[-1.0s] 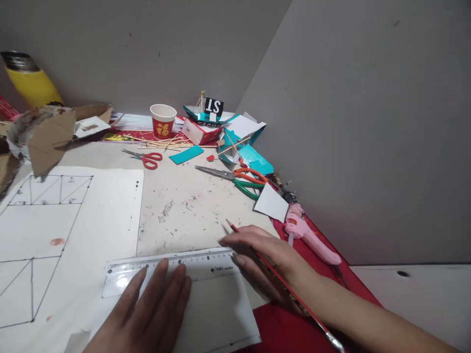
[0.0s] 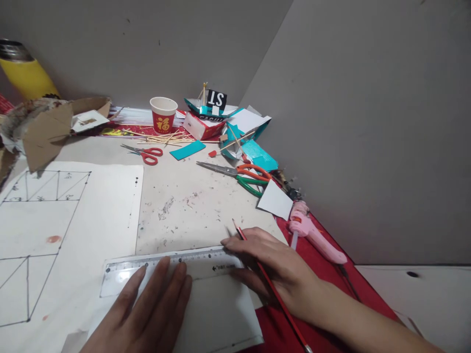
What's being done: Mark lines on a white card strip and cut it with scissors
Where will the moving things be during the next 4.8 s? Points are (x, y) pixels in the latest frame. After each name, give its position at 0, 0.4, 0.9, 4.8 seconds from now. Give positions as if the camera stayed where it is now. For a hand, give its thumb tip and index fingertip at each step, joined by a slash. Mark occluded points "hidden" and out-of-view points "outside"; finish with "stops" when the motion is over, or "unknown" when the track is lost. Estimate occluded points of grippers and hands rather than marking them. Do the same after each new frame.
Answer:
red and black pencil: (271, 285) (268, 283) (267, 281) (299, 235)
right hand: (239, 271)/(227, 248) (242, 268)/(228, 257) (242, 267)/(225, 258) (237, 245)/(234, 253)

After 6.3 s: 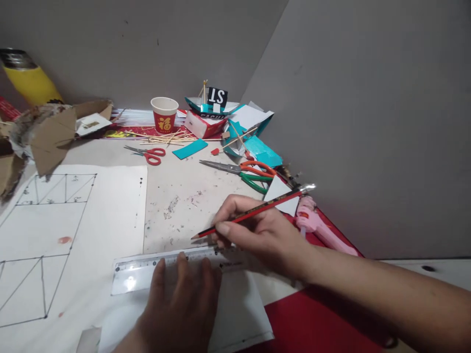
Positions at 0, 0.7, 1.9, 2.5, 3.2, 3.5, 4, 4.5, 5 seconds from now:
red and black pencil: (254, 212) (193, 225) (194, 221) (213, 216) (239, 219) (258, 221) (282, 224) (303, 225) (296, 293)
left hand: (202, 300)/(216, 273) (204, 302)/(216, 268) (200, 302)/(214, 269) (201, 299)/(215, 271) (202, 301)/(214, 269) (203, 301)/(215, 272) (204, 302)/(216, 271) (204, 303)/(217, 271) (203, 309)/(216, 274)
right hand: (215, 228)/(221, 231) (167, 249)/(169, 252) (175, 246)/(183, 249) (197, 242)/(202, 247) (217, 240)/(221, 248) (229, 239)/(232, 249) (245, 234)/(250, 248) (262, 233)/(264, 247) (261, 274)/(241, 253)

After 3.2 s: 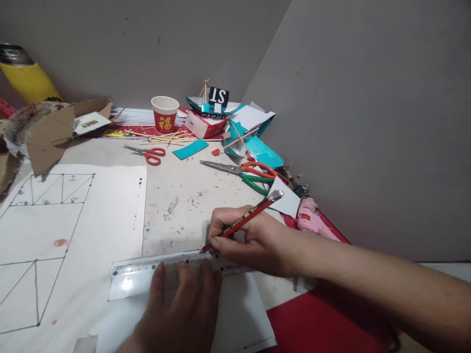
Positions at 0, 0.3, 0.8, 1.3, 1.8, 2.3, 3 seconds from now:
red and black pencil: (242, 222) (261, 224) (287, 227) (308, 228) (302, 300) (271, 305) (269, 306)
large white card sheet: (191, 312) (192, 311) (192, 311) (191, 309) (195, 313) (201, 317) (190, 318)
left hand: (203, 306)/(215, 273) (204, 306)/(216, 275) (205, 307)/(217, 275) (204, 308)/(218, 274) (204, 315)/(217, 277) outside/(211, 291) outside/(175, 301)
right hand: (219, 243)/(224, 251) (232, 243)/(235, 252) (248, 237)/(253, 252) (265, 236)/(267, 251) (264, 279)/(244, 257) (248, 292)/(227, 265) (246, 291)/(230, 260)

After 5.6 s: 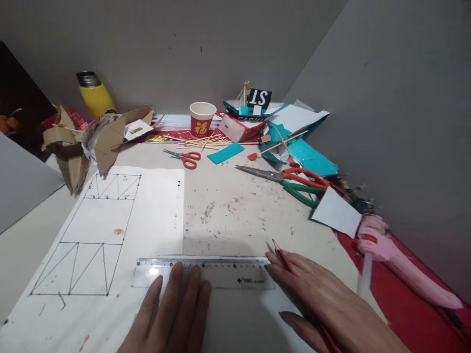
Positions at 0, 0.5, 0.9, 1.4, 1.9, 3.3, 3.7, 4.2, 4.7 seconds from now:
red and black pencil: (308, 297) (307, 296) (310, 302) (320, 331) (319, 332) (316, 321) stops
right hand: (291, 306)/(273, 265) (291, 309)/(273, 267) (291, 307)/(273, 268) (289, 304)/(269, 273) stops

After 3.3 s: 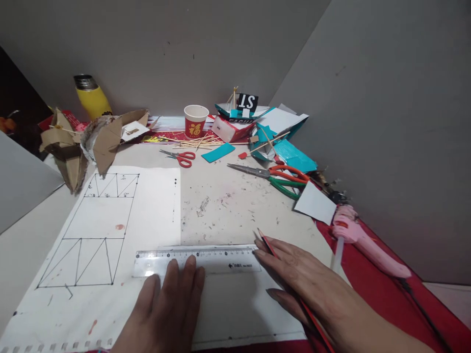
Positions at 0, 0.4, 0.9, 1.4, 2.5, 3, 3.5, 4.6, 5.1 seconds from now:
red and black pencil: (297, 292) (297, 292) (297, 293) (296, 292) (200, 226) (200, 229) (198, 226) (212, 224) (228, 226)
right hand: (277, 280)/(257, 254) (279, 282)/(258, 254) (278, 281)/(258, 254) (276, 281)/(255, 255) (171, 236)/(169, 251) (172, 237)/(172, 253) (172, 238)/(169, 253) (189, 239)/(199, 256) (202, 239)/(209, 258)

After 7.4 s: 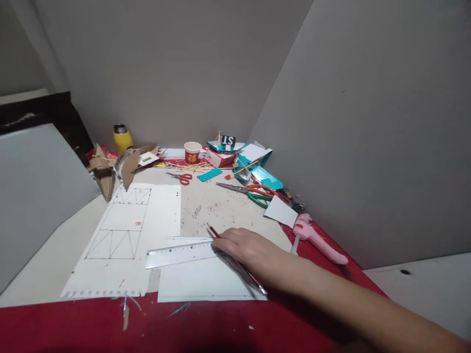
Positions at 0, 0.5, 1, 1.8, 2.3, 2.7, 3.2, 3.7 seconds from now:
red and black pencil: (237, 261) (244, 260) (248, 243) (227, 223) (215, 212) (211, 211) stops
clear plastic ruler: (188, 253) (197, 245) (212, 200) (208, 202) (205, 204) stops
large white card sheet: (210, 274) (210, 274) (210, 274) (214, 204) (149, 199) (153, 202) (156, 207) (157, 207)
large orange-handled scissors: (247, 188) (247, 188) (247, 188) (247, 188) (247, 188) (247, 187) (245, 188) (256, 162)
green-handled scissors: (252, 196) (252, 196) (252, 196) (252, 196) (252, 196) (252, 196) (252, 196) (253, 181)
right hand: (225, 255)/(215, 254) (238, 245)/(226, 245) (237, 254)/(230, 226) (239, 212)/(235, 209) (226, 212)/(209, 189) (257, 195)/(256, 190) (253, 193)/(254, 188) (252, 176)/(255, 173)

